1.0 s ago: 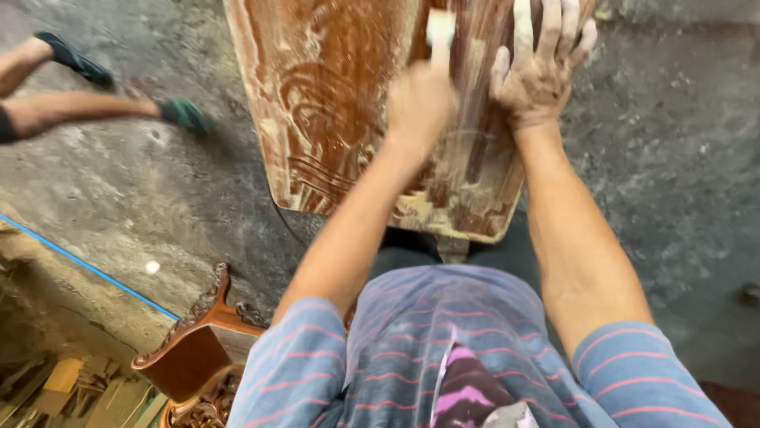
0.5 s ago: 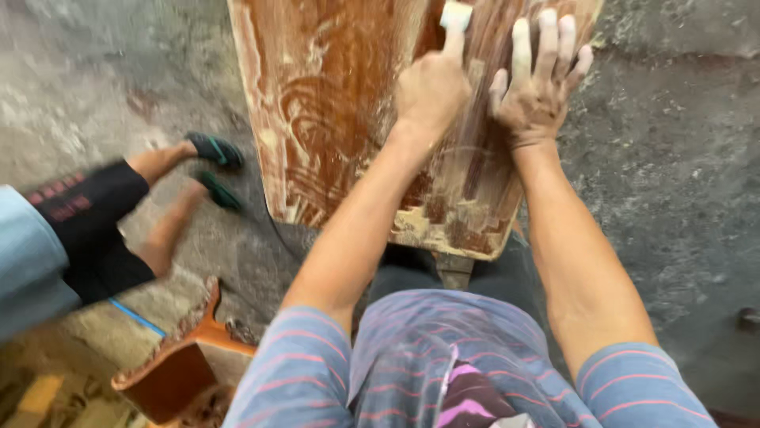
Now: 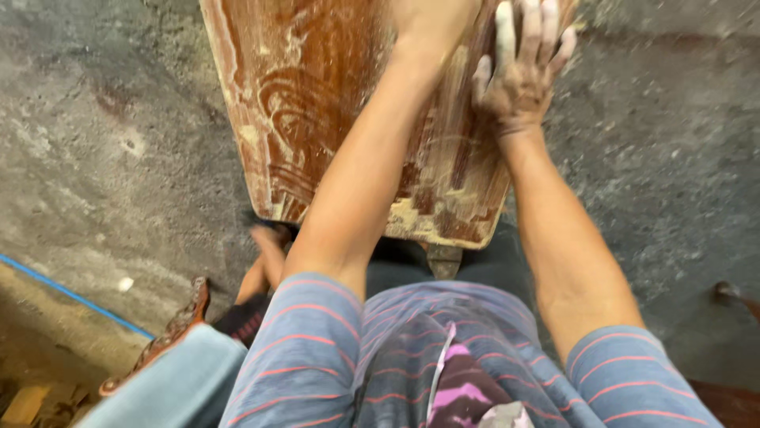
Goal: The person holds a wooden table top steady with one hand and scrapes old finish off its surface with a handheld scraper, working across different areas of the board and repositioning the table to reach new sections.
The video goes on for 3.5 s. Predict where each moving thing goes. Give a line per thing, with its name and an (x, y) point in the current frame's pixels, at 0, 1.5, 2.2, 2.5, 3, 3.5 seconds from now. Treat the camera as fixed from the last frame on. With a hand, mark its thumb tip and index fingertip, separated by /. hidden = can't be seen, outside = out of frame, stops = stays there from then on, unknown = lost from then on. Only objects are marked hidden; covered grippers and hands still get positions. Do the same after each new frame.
teal-handled scraper: hidden (610, 32) (608, 18) outside outside outside
left hand: outside outside outside outside stops
right hand: (495, 64)/(510, 9) (564, 40)/(555, 39) outside/(583, 11) outside outside outside

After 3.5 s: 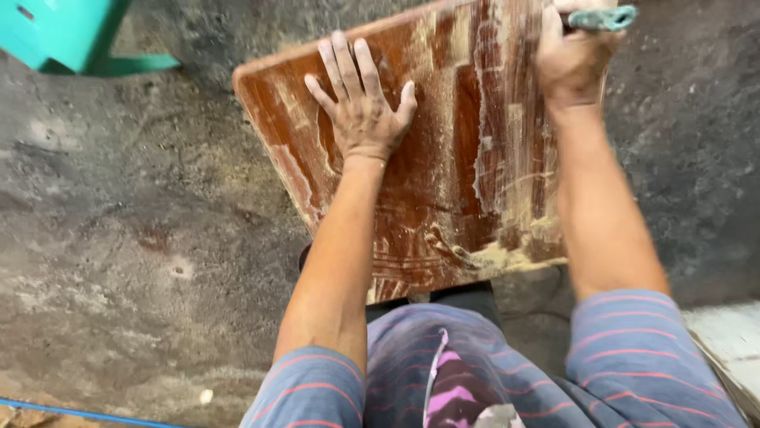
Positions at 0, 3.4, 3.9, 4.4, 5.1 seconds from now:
brown wooden table top: (427, 140) (423, 138) (422, 138) (420, 136) (415, 126)
teal-handled scraper: (594, 19) hidden hidden (584, 51) (559, 73)
left hand: (408, 82)/(358, 40) (404, 84)/(358, 43) (405, 82)/(358, 43) (402, 81)/(356, 40) (378, 71)/(336, 34)

